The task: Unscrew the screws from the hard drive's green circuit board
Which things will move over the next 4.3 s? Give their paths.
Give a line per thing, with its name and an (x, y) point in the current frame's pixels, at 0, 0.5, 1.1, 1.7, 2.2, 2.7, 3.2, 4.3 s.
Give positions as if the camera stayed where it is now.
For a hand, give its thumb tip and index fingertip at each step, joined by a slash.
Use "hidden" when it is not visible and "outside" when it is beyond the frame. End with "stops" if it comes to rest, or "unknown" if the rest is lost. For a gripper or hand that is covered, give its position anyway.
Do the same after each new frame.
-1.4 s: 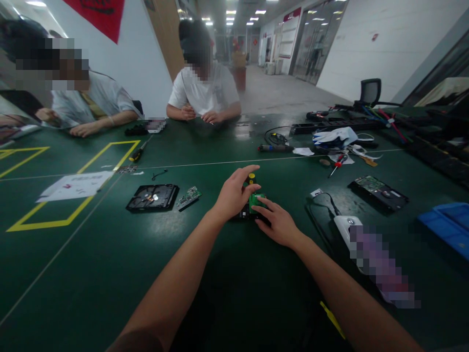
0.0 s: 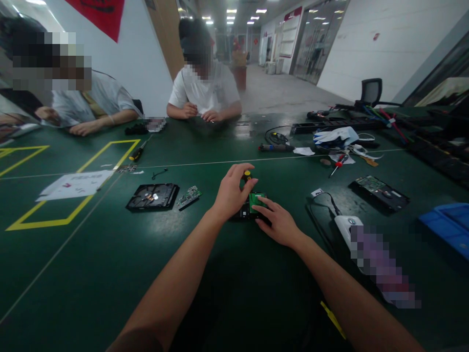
left hand: (254, 180)/(254, 171) (254, 180)/(258, 169) (251, 181)/(263, 168) (255, 183)/(261, 170) (255, 182)/(256, 171) (255, 183)/(256, 169) (257, 183)/(264, 172) (254, 182)/(259, 169)

